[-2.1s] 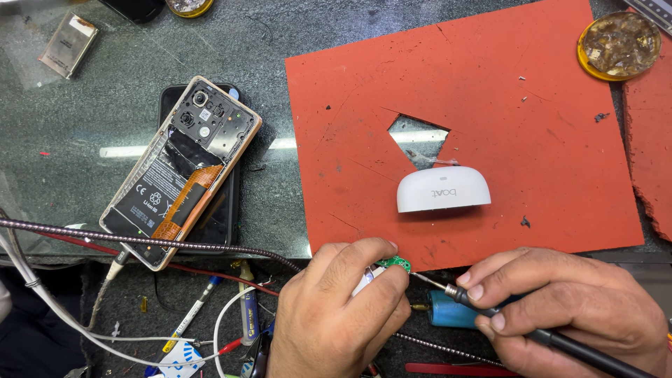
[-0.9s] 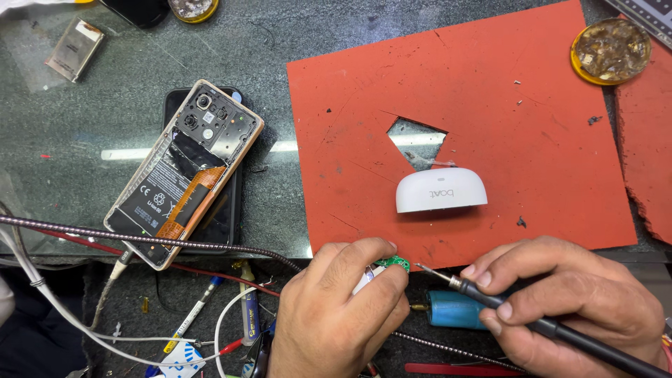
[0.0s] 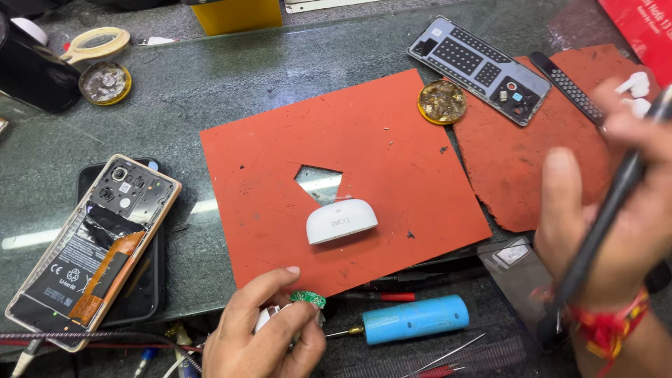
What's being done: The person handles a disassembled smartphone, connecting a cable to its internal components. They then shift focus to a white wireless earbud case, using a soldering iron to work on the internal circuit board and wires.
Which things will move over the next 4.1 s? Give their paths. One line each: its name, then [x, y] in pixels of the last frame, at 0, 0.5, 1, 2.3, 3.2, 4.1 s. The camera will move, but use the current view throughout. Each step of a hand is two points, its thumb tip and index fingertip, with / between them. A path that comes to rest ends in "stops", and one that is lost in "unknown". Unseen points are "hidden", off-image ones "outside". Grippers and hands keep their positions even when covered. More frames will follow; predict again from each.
black soldering iron: [620, 189] [613, 168] [332, 103] [498, 146] [437, 250] [399, 248]
white earbud case body with green circuit board: [275, 314] [279, 321] outside [273, 327] [261, 248] [249, 245]
left hand: [313, 315]/[305, 311] [313, 325]/[305, 327] outside [227, 359]/[229, 316] [245, 291]/[213, 228] outside
right hand: [554, 158]/[601, 143] [566, 142]/[599, 111] [285, 110]/[266, 79] [500, 226]/[497, 222] [433, 289]/[455, 272] [416, 284]/[415, 265]

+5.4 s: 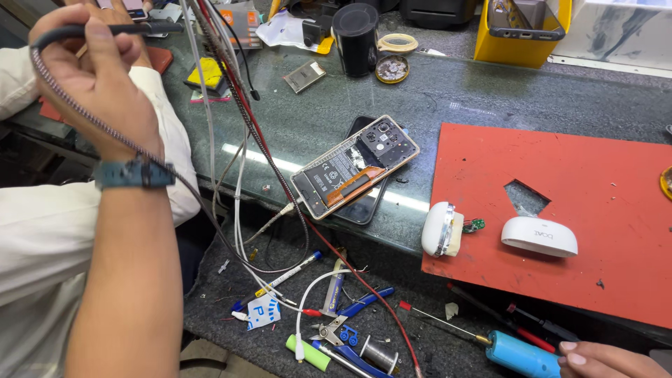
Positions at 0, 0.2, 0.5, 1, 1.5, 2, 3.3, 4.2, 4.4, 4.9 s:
black soldering iron: [118, 29] [143, 18] [147, 14] [141, 11] [156, 18] [156, 18] hidden hidden hidden hidden
white earbud case body with green circuit board: [444, 229] [444, 229] [444, 229] [444, 229] [444, 229] [444, 229] [527, 349] [532, 374] outside outside
left hand: [94, 28]/[84, 22] [114, 4]/[102, 2] [129, 1]/outside outside [83, 62]/[75, 43] [417, 283]/[416, 199] [532, 342]/[555, 330] [532, 345]/[561, 363] [541, 355]/[571, 370] [550, 373]/[579, 374]
right hand: [577, 363]/[571, 346] [575, 370]/[569, 350] [565, 367]/[558, 353] [560, 368]/[547, 345] [538, 365]/[544, 347] [537, 377]/[539, 360] outside/[615, 340] outside/[591, 365] outside/[593, 368] outside

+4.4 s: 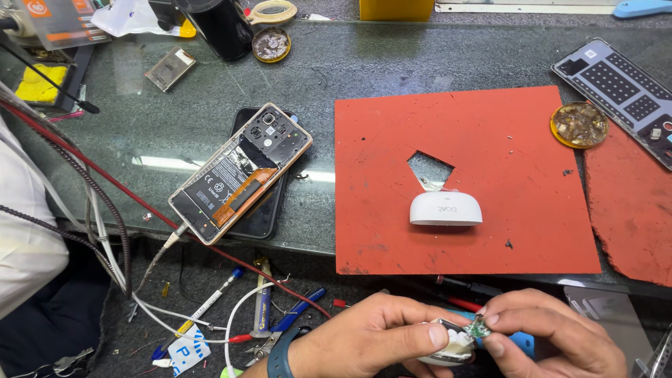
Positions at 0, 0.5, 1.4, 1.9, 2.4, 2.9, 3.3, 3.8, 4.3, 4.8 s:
white earbud case body with green circuit board: [449, 342] [449, 350] [451, 352] [435, 348] [443, 346] [448, 360] [459, 340] [413, 306] [419, 312] [370, 345]
red charging cable: [194, 238] [194, 238] [194, 238] [194, 238] [194, 238] [194, 238] [194, 238] [194, 238] [194, 238] [243, 253]
left hand: [439, 330]/[473, 329] [446, 348]/[478, 333] [439, 324]/[476, 332] [446, 342]/[465, 305] outside/[442, 265] outside/[437, 282] outside/[445, 281] [419, 351]/[399, 281] [421, 361]/[416, 278] [385, 374]/[372, 296]
right hand: [488, 333]/[493, 319] [481, 354]/[486, 334] [473, 360]/[477, 338] [465, 364]/[476, 328] [475, 369]/[478, 326] outside/[458, 330] [488, 366]/[481, 318] [449, 353]/[453, 319] outside/[404, 359] [418, 370]/[420, 351]

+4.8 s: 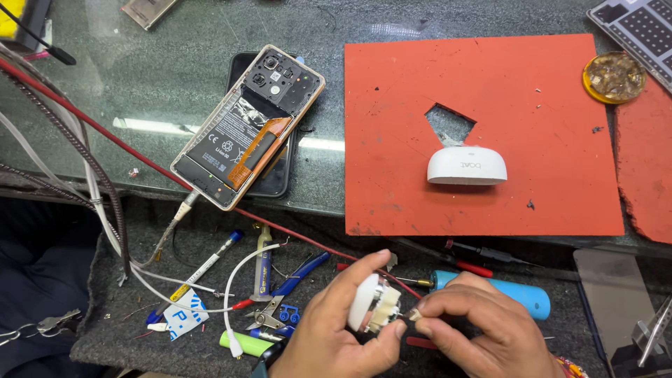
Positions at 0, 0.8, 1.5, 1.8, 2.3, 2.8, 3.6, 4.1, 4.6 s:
white earbud case body with green circuit board: [374, 305] [375, 301] [388, 303] [391, 302] [387, 304] [390, 341] [390, 317] [409, 322] [426, 308]
red charging cable: [242, 212] [247, 209] [251, 208] [253, 206] [255, 202] [262, 200] stops
left hand: [398, 334]/[384, 256] [399, 330]/[384, 254] [402, 327]/[387, 256] [401, 329]/[389, 258] [400, 326]/[383, 266] [402, 352]/[391, 336] [407, 325]/[385, 294] [419, 333]/[386, 286] [415, 331]/[421, 300]
right hand: [429, 329]/[432, 310] [419, 329]/[424, 313] [417, 326]/[439, 317] [417, 321]/[449, 321] [415, 322]/[437, 311] [432, 335]/[429, 325] [415, 336]/[422, 297] [423, 340]/[429, 299] [444, 339]/[442, 292]

